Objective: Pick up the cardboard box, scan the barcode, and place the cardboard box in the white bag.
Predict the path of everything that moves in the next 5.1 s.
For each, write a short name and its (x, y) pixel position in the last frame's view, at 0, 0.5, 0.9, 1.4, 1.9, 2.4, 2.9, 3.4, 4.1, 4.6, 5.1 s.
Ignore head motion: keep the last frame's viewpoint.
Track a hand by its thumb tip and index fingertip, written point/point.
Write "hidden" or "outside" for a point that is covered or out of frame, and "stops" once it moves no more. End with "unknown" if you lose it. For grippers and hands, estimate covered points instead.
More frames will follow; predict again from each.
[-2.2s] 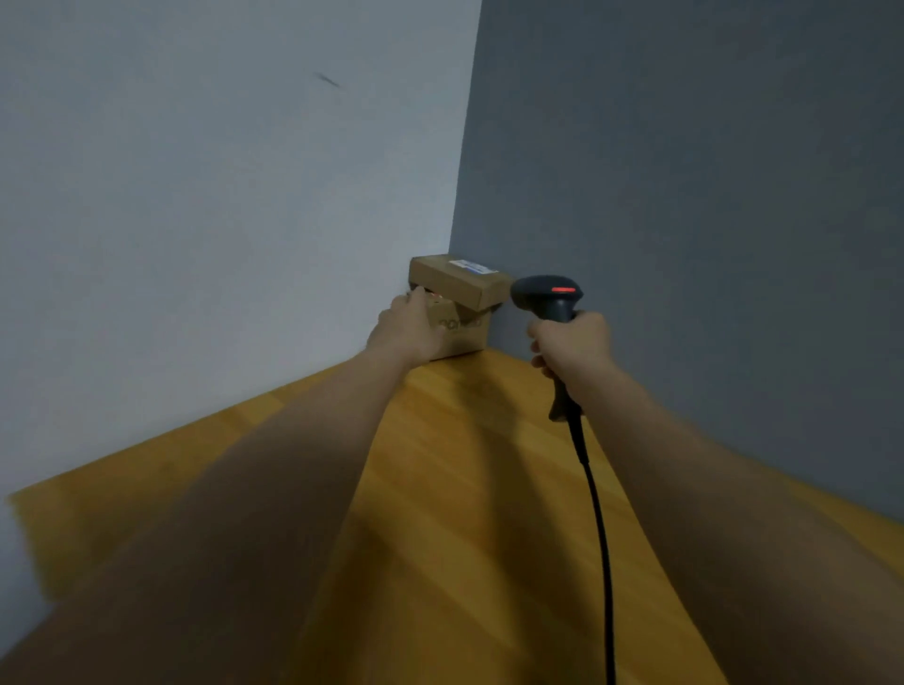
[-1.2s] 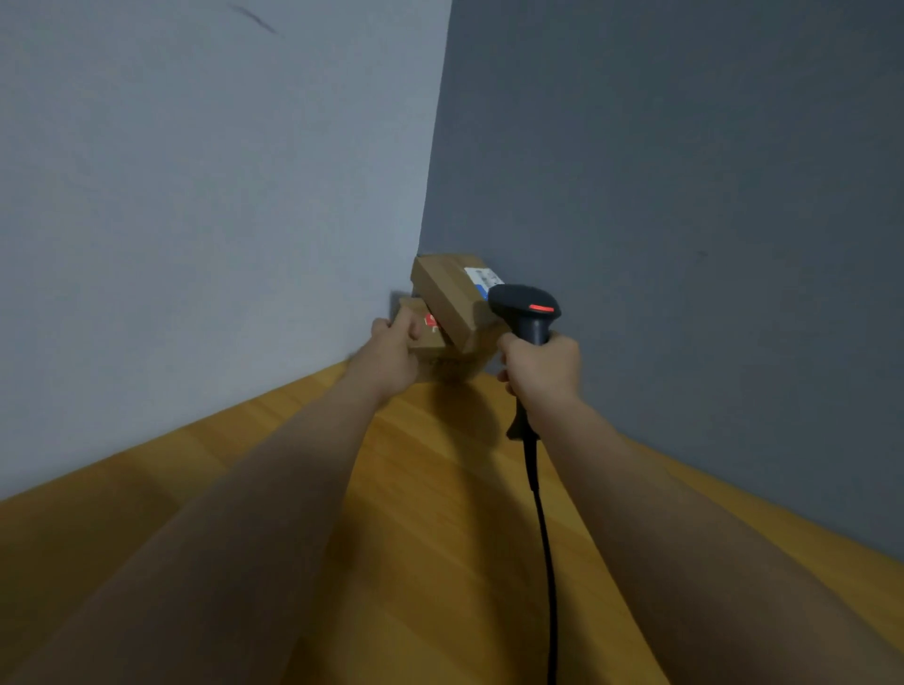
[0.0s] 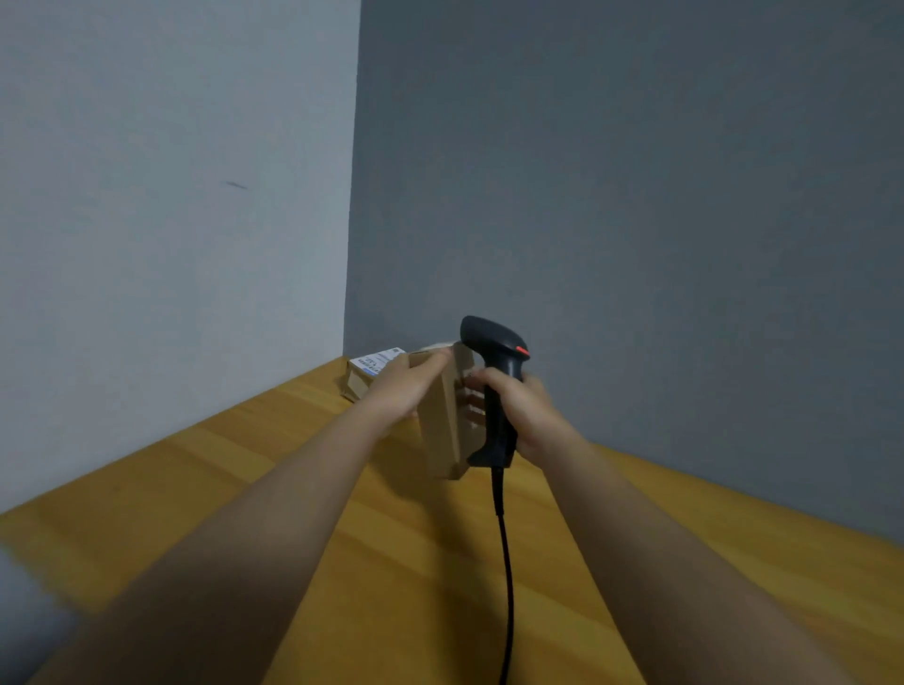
black handheld barcode scanner: (499, 379) (642, 462) (696, 585) (669, 653) (477, 668) outside (418, 457) (432, 380) (462, 524) outside outside
flat cardboard box with small barcode label: (452, 410) (528, 467) (450, 470) (477, 494) outside hidden hidden hidden hidden hidden hidden
cardboard box with large label and red print: (374, 374) (374, 374) (374, 374) (374, 374) (374, 374) (374, 374) (374, 374) (386, 380) (378, 559) outside outside
left hand: (448, 345)/(438, 361) (458, 462)/(444, 432) (446, 520)/(400, 502) (470, 546)/(407, 504) outside/(20, 661) outside (277, 479)/(254, 440) (399, 386)/(363, 349) (365, 627)/(331, 508) outside/(394, 562) outside/(436, 562)
right hand: (465, 377)/(469, 381) (601, 455)/(614, 463) (638, 595)/(671, 605) (617, 681)/(625, 675) outside outside (390, 470)/(400, 474) (418, 386)/(421, 388) (433, 561)/(444, 541) outside outside

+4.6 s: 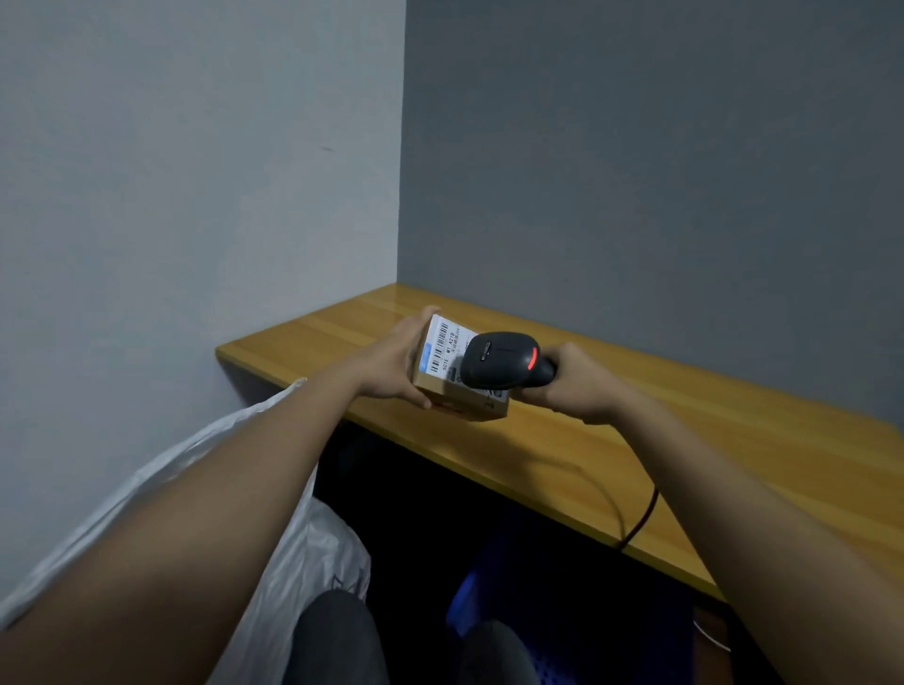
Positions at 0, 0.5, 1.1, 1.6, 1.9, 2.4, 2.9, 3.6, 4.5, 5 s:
black handheld barcode scanner: (517, 364) (535, 363) (536, 331) (512, 365) (509, 384) stops
cardboard box with large label and red print: (459, 367) (473, 369) (465, 346) (405, 335) (410, 333) (398, 336) (238, 374) (147, 606) (186, 549) (186, 549)
large white bag: (226, 537) (226, 537) (226, 537) (226, 537) (226, 537) (226, 537) (226, 537) (205, 657) (194, 582) (193, 505)
left hand: (432, 412)/(435, 308) (445, 408)/(452, 303) (456, 388)/(431, 298) (411, 372)/(360, 313) (420, 367)/(368, 314) (400, 377)/(355, 297) (150, 515)/(108, 452) (84, 457)/(89, 471) (104, 398)/(109, 426) (132, 312)/(128, 333)
right hand: (512, 394)/(521, 390) (538, 390)/(548, 389) (516, 349)/(521, 341) (499, 373)/(508, 384) (488, 391)/(514, 399) (432, 314)/(446, 312) (255, 360)/(278, 328) (157, 603)/(149, 574) (266, 406)/(230, 396) (298, 335)/(262, 341)

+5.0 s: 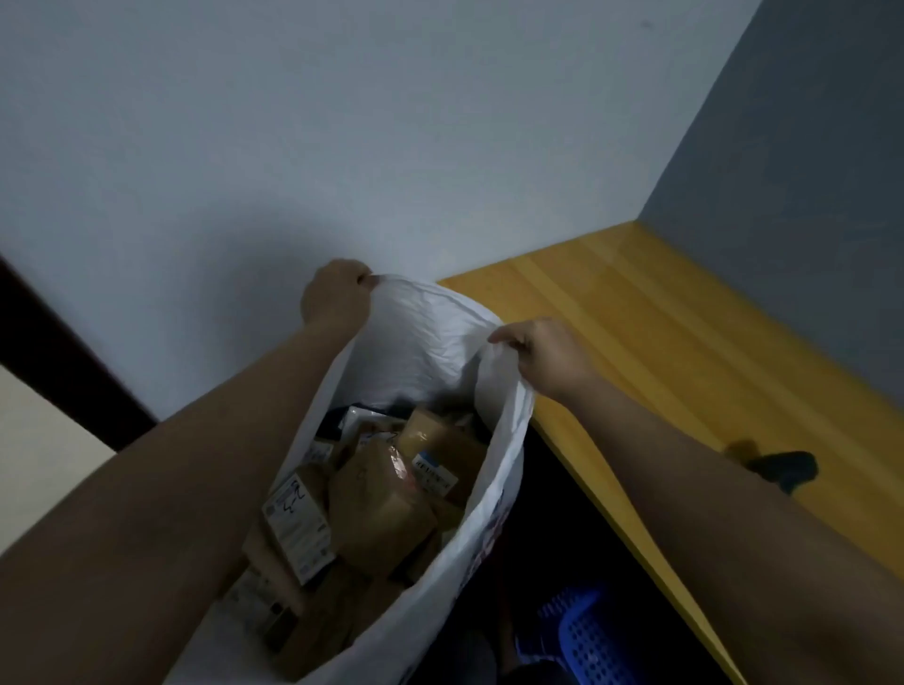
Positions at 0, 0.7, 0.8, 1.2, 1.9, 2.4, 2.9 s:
large white bag: (388, 480) (356, 529) (362, 532) (354, 524) (356, 508) (361, 427) (341, 404)
left hand: (373, 271)/(364, 290) (366, 361)/(376, 367) (367, 380)/(376, 382) (356, 468)/(380, 421) outside/(360, 678) (285, 329)/(283, 330) (257, 315)/(269, 323)
right hand: (533, 347)/(490, 336) (522, 427)/(515, 412) (509, 470)/(512, 439) outside/(463, 659) (516, 571)/(497, 570) (493, 314)/(493, 339) (451, 294)/(451, 309)

